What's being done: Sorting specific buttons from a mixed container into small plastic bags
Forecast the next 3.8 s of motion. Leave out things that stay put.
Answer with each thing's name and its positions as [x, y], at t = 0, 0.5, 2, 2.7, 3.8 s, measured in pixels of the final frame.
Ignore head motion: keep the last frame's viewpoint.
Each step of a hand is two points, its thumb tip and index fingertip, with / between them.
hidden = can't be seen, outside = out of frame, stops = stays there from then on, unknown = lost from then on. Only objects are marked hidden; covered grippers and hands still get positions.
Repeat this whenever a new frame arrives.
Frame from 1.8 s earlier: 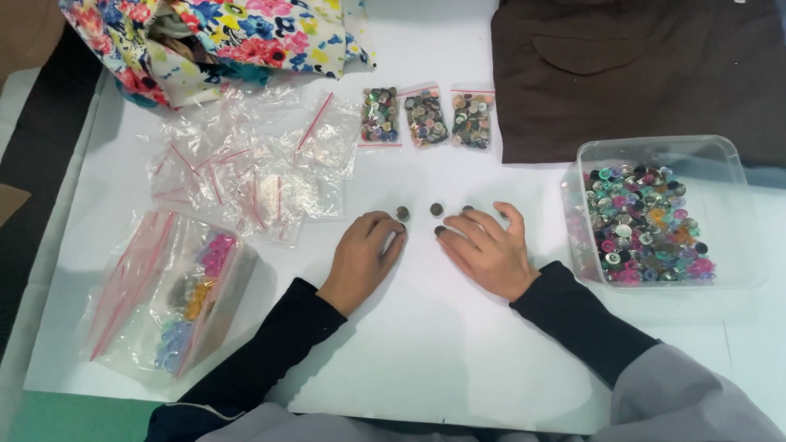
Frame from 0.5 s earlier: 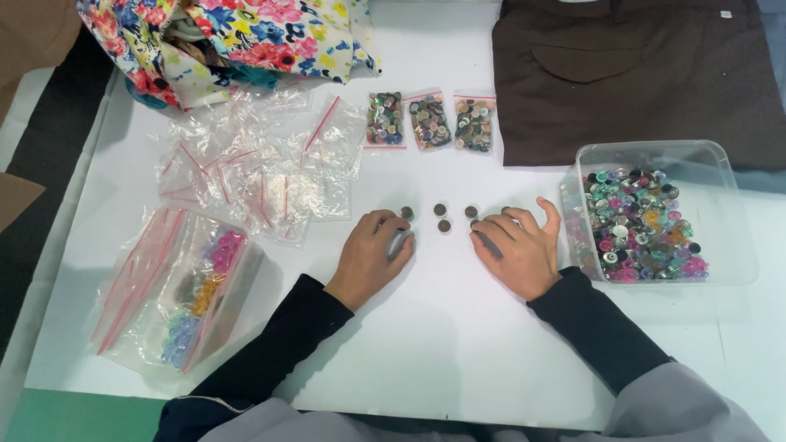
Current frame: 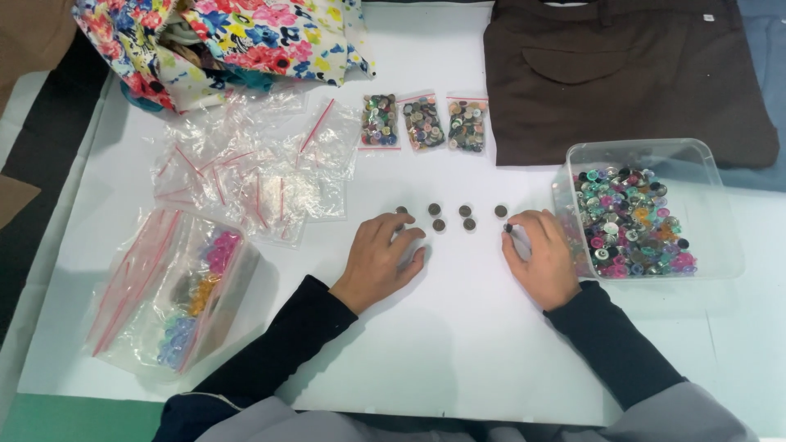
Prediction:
left hand: [421, 248]/[423, 235] [422, 248]/[425, 237] [619, 248]/[607, 210] [638, 188]/[673, 167] [629, 208]/[628, 197]
right hand: [505, 234]/[511, 222] [505, 232]/[501, 226] [635, 243]/[636, 199] [698, 215]/[686, 196] [676, 222]/[684, 201]

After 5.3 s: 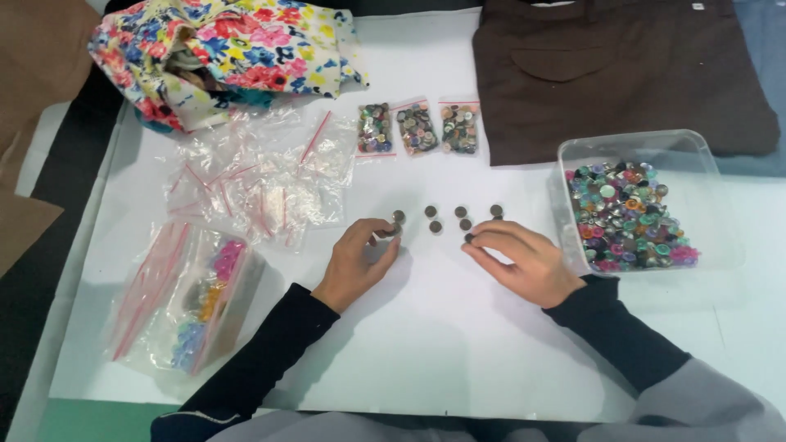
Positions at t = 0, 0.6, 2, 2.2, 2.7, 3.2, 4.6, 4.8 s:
dark brown round button: [469, 238] [348, 214] [347, 222] [347, 222] hidden hidden hidden hidden
dark brown round button: [381, 233] hidden [344, 234] [344, 234] hidden hidden hidden hidden
small clear zip bag: hidden [304, 204] [306, 200] [304, 203] [364, 219] [352, 234] [353, 221] [351, 221]
left hand: [396, 243]/[392, 228] [344, 238]/[346, 235] [319, 216]/[324, 204] [309, 218]/[310, 213] [360, 241]/[352, 241] [349, 206]/[359, 208] [341, 189]/[377, 197] [336, 183]/[376, 200]
right hand: [467, 243]/[471, 245] [357, 218]/[355, 216] [356, 224]/[354, 217] [360, 221]/[360, 192] [376, 228]/[375, 209] [378, 230]/[357, 223] [369, 210]/[365, 208] [373, 203]/[368, 201]

